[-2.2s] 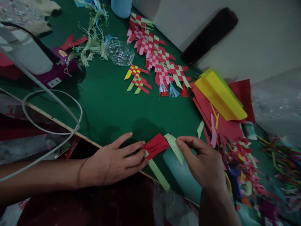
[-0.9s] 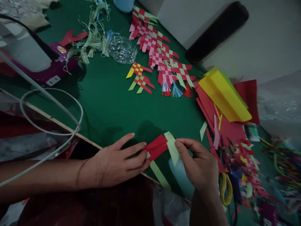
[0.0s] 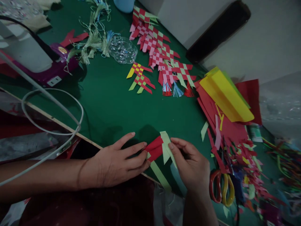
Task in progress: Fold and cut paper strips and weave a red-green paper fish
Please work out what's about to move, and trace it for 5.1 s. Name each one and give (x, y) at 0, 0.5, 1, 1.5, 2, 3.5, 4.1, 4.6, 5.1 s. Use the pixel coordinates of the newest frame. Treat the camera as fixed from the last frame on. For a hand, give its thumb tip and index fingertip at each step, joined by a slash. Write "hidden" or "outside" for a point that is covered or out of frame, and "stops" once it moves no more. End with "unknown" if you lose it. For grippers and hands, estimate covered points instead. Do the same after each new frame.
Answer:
folded light green paper strip: (166, 147) (168, 147) (160, 155) (157, 157) (156, 157) (157, 155) (158, 157) (153, 155) (152, 157)
left hand: (136, 164)/(150, 162) (136, 165)/(150, 162) (136, 165)/(150, 162) (136, 166)/(150, 162) (136, 166)/(150, 163) (138, 167)/(151, 164) (135, 177)/(157, 163) (141, 167)/(150, 157) (141, 164)/(149, 158)
right hand: (170, 144)/(170, 139) (170, 145)/(168, 142) (163, 150)/(160, 148) (158, 153)/(154, 151) (156, 161)/(155, 150) (163, 160)/(155, 152) (165, 161)/(163, 140) (167, 142)/(167, 136) (166, 143)/(163, 145)

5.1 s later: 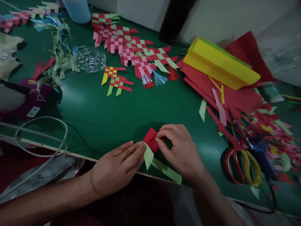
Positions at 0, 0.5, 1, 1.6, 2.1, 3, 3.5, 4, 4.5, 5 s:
folded light green paper strip: (148, 155) (147, 154) (145, 146) (140, 143) (155, 154) (149, 151) (148, 149) (148, 146) stops
left hand: (137, 164)/(145, 156) (137, 164)/(145, 157) (137, 164)/(149, 153) (137, 163)/(148, 151) (136, 164)/(147, 159) (137, 166)/(150, 159) (137, 167)/(149, 157) (137, 167)/(149, 157) (137, 166)/(152, 158) (136, 165)/(147, 153)
right hand: (159, 137)/(157, 139) (161, 149)/(153, 147) (156, 159)/(150, 160) (156, 162)/(151, 160) (155, 167)/(149, 165) (156, 158)/(151, 158) (152, 151)/(150, 153) (152, 154)/(148, 156) (152, 147)/(147, 139) (157, 154)/(148, 140)

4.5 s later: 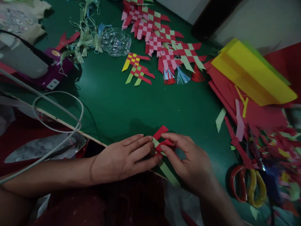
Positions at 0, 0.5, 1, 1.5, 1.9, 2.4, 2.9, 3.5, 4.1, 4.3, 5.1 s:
folded light green paper strip: (156, 143) (157, 143) (155, 143) (165, 155) (164, 153) (166, 156) (162, 152) (167, 155) stops
left hand: (143, 160)/(161, 156) (143, 158)/(156, 150) (143, 160)/(157, 152) (143, 160)/(159, 157) (143, 158)/(156, 154) (144, 160)/(157, 157) (143, 159)/(160, 158) (143, 159)/(158, 158) (140, 160)/(161, 164) (139, 161)/(160, 164) (142, 161)/(160, 161)
right hand: (164, 145)/(160, 136) (166, 154)/(164, 138) (163, 145)/(159, 132) (178, 146)/(177, 136) (157, 162)/(157, 160) (172, 147)/(169, 133) (164, 141)/(158, 143) (178, 137)/(173, 132) (176, 161)/(172, 153) (175, 158)/(170, 150) (173, 159)/(173, 147)

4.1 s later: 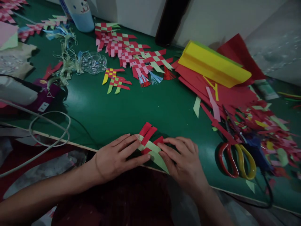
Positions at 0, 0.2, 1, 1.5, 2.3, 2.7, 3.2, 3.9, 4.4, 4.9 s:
left hand: (132, 158)/(149, 156) (132, 159)/(149, 156) (134, 158)/(149, 154) (133, 158)/(149, 156) (132, 158)/(149, 154) (131, 156)/(149, 156) (132, 155)/(148, 153) (133, 158)/(148, 154) (131, 166)/(148, 152) (134, 168)/(147, 145)
right hand: (163, 150)/(158, 145) (161, 148)/(156, 142) (159, 149)/(157, 138) (161, 153)/(157, 146) (155, 164)/(151, 154) (156, 166)/(152, 158) (157, 168)/(153, 163) (155, 164)/(151, 154) (156, 163)/(152, 154) (147, 162)/(146, 148)

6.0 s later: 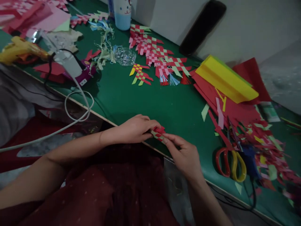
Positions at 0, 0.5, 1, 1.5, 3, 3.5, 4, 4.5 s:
left hand: (153, 134)/(160, 131) (148, 133)/(158, 133) (148, 129)/(152, 130) (142, 150)/(152, 136) (144, 153)/(154, 142) (143, 154)/(155, 140) (144, 156)/(156, 141) (147, 155)/(159, 141)
right hand: (165, 139)/(161, 135) (163, 139)/(160, 135) (158, 142)/(152, 137) (159, 145)/(157, 135) (154, 122)/(155, 119) (154, 122)/(155, 117) (162, 149)/(158, 139) (200, 118)/(200, 112)

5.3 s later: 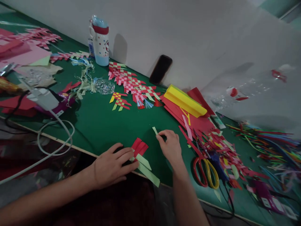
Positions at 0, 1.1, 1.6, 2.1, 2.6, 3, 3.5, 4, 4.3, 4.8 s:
folded light green paper strip: (143, 161) (143, 161) (138, 158) (139, 157) (139, 157) (139, 157) (141, 157) (142, 157) (141, 157) (143, 160)
light green paper strip with slanted end: (157, 133) (164, 143) (167, 146) stops
left hand: (127, 178)/(138, 164) (129, 178)/(139, 162) (127, 176)/(135, 163) (128, 150)/(139, 151) (128, 157)/(128, 149) (126, 163)/(128, 155) (129, 158)/(129, 155) (130, 156)/(130, 156) (127, 167)/(131, 161) (124, 175)/(132, 165)
right hand: (158, 135)/(158, 136) (165, 149)/(161, 146) (139, 166)/(136, 161) (140, 167)/(137, 162) (140, 167)/(137, 162) (140, 167)/(137, 161) (142, 165)/(140, 159) (142, 163)/(140, 160) (141, 164)/(140, 160) (144, 172)/(142, 168)

